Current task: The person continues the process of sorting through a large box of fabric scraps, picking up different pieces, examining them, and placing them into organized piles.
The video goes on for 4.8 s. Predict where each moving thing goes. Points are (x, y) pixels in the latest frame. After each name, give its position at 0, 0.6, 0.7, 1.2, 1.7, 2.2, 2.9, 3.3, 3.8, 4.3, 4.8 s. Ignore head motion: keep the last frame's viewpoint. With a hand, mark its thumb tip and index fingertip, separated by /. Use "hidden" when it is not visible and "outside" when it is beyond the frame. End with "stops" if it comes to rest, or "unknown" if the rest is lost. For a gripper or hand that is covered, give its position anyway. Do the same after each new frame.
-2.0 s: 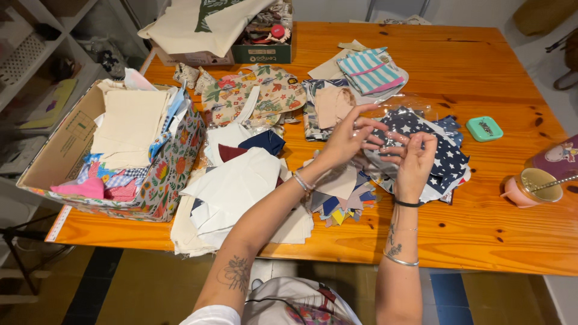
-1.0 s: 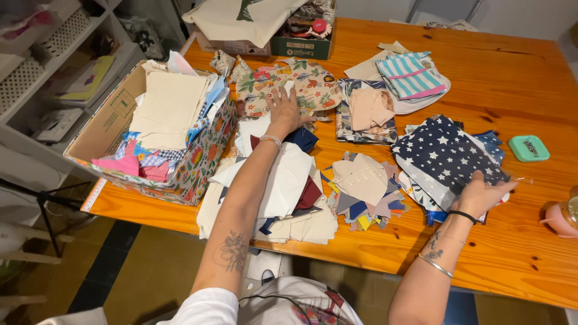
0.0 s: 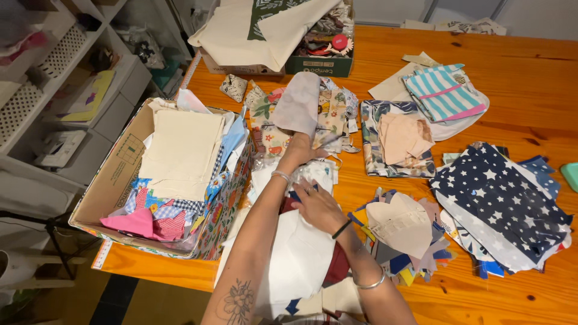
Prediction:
beige floral print fabric stack: (296, 107) (293, 90) (301, 85) (322, 102) (319, 151) stops
white, burgundy and navy fabric stack: (298, 253) (298, 253) (298, 253) (298, 253) (298, 253) (296, 230) (294, 231) (289, 242) (295, 218) (293, 180) (292, 210)
left hand: (326, 156)/(311, 149) (298, 113)/(294, 129) (308, 113)/(305, 125) (353, 144)/(332, 121) (329, 301)/(324, 242) (284, 237)/(280, 225) (290, 250)/(290, 235) (283, 266)/(290, 238) (302, 239)/(309, 193) (285, 200)/(277, 182) (298, 215)/(304, 178)
right hand: (291, 204)/(291, 187) (349, 114)/(368, 105) (343, 115)/(363, 103) (343, 120)/(352, 102) (325, 188)/(325, 164) (337, 216)/(330, 198) (338, 220)/(349, 187) (320, 222)/(312, 212) (328, 205)/(330, 186) (321, 202)/(321, 189) (308, 263)/(303, 225)

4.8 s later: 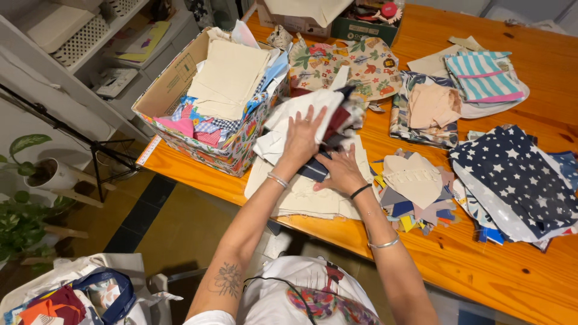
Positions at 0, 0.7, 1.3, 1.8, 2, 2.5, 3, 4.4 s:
cream rectangular fabric stack: (229, 78) (229, 78) (229, 78) (218, 70) (197, 48) (303, 105) (359, 161) (307, 196)
left hand: (314, 143)/(326, 108) (256, 60)/(254, 46) (265, 72)/(236, 48) (236, 47)/(234, 45) (164, 5)/(181, 31) (230, 75)/(271, 69) (314, 145)/(313, 123) (225, 47)/(224, 50)
right hand: (313, 188)/(316, 157) (286, 117)/(296, 93) (290, 118)/(300, 99) (293, 111)/(304, 92) (297, 103)/(310, 83) (329, 89)/(329, 58) (368, 135)/(354, 121) (261, 73)/(256, 60)

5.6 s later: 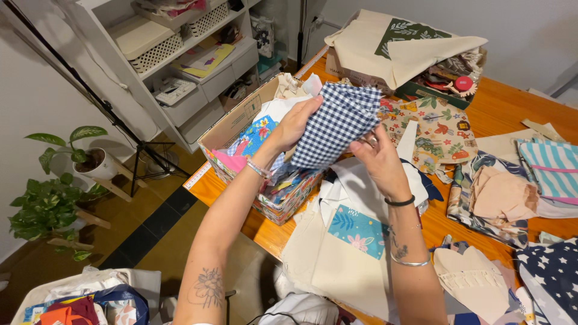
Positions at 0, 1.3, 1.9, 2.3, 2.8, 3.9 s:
navy gingham fabric: (336, 125) (394, 154) (408, 162) (402, 181) (406, 202) (364, 248)
light blue fabric piece: (342, 131) (342, 131) (342, 131) (342, 131) (342, 131) (328, 112)
tan fabric piece: hidden (310, 148) (310, 148) (310, 148) hidden (292, 97)
left hand: (319, 96)/(335, 107) (341, 131)/(356, 128) (415, 199)/(429, 176) (396, 177)/(385, 160) (315, 136)/(318, 118) (309, 104)/(308, 111)
right hand: (349, 143)/(366, 111) (444, 159)/(441, 158) (425, 170)/(425, 167) (423, 178)/(425, 162) (421, 201)/(423, 176) (359, 146)/(379, 120)

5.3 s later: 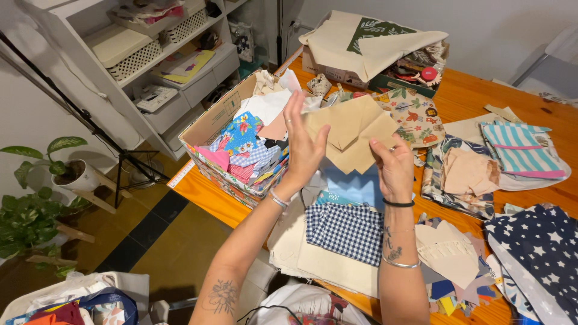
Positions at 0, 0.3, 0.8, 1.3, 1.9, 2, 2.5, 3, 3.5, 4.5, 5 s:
tan fabric piece: (352, 132) (364, 141) (367, 156) (361, 160) (422, 161) (418, 161) (424, 175) (456, 208) (473, 224) (557, 256) (545, 261)
left hand: (327, 125)/(303, 92) (364, 155)/(351, 121) (336, 123)/(325, 118) (323, 110)/(333, 109) (338, 126)/(350, 136) (352, 141)/(373, 183) (406, 163)/(410, 162) (442, 203)/(441, 200) (442, 204)/(440, 206) (487, 270)/(480, 277) (476, 273)/(474, 277)
right hand: (373, 138)/(378, 129) (369, 141)/(370, 134) (403, 149)/(405, 145) (398, 164)/(402, 163) (452, 178)/(457, 180) (450, 187)/(449, 182) (396, 230)/(414, 208) (464, 210)/(481, 203) (517, 231)/(508, 214) outside (519, 235)/(546, 238)

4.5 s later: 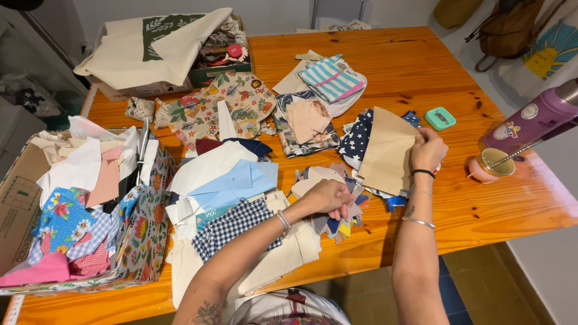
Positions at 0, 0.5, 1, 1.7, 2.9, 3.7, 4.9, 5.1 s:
tan fabric piece: (388, 152) (384, 161) (358, 174) stops
bunch of peach, chevron and cream scraps: (107, 175) (107, 175) (107, 175) (107, 175) (90, 183) (29, 177) (155, 141) (171, 132)
white angular fabric piece: (74, 168) (74, 168) (74, 168) (74, 168) (61, 178) outside outside (107, 166)
left hand: (351, 201)/(351, 208) (341, 215)/(343, 217) (193, 204)/(193, 192) (56, 196)/(62, 191) (42, 165)/(62, 161) outside outside/(22, 157) (182, 182)/(153, 136)
right hand: (419, 135)/(418, 129) (363, 151)/(378, 141) (291, 130)/(293, 110) (111, 208)/(130, 206) (105, 207)/(120, 209) (92, 199)/(87, 182) (188, 126)/(161, 132) (211, 116)/(172, 110)

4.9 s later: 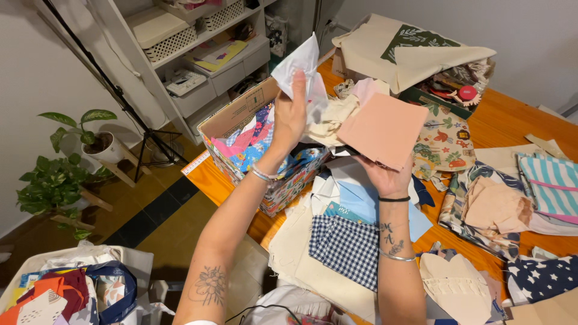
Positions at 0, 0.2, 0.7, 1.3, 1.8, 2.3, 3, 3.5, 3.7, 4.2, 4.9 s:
bunch of peach, chevron and cream scraps: (381, 128) (408, 132) (507, 133) (405, 181) stops
white angular fabric piece: (298, 69) (373, 131) (465, 138) (370, 178) stops
crumpled thin white fabric: (314, 105) (314, 105) (314, 105) (320, 99) (345, 89) (365, 63) (343, 93) (359, 92) (371, 111) (364, 105) (366, 107)
bunch of pink, gingham and blue floral scraps: (249, 144) (249, 144) (249, 144) (249, 144) (249, 144) (254, 133) (278, 119) (301, 123) (310, 125) (303, 94) (325, 102)
left hand: (304, 76)/(305, 81) (368, 171)/(387, 124) (376, 148)/(384, 120) (331, 118)/(325, 124) (341, 68)/(348, 80) (277, 162)/(283, 124) (276, 104)/(281, 100) (321, 104)/(329, 76) (331, 161)/(340, 104) (296, 67)/(303, 80) (325, 139)/(327, 96)
right hand: (408, 133)/(382, 123) (443, 140)/(410, 113) (474, 157)/(473, 146) (389, 171)/(427, 144) (332, 120)/(356, 95) (360, 75)/(359, 75) (358, 96)/(352, 87) (321, 93)/(316, 99) (337, 104)/(333, 108) (323, 111)/(322, 101) (334, 103)/(328, 97)

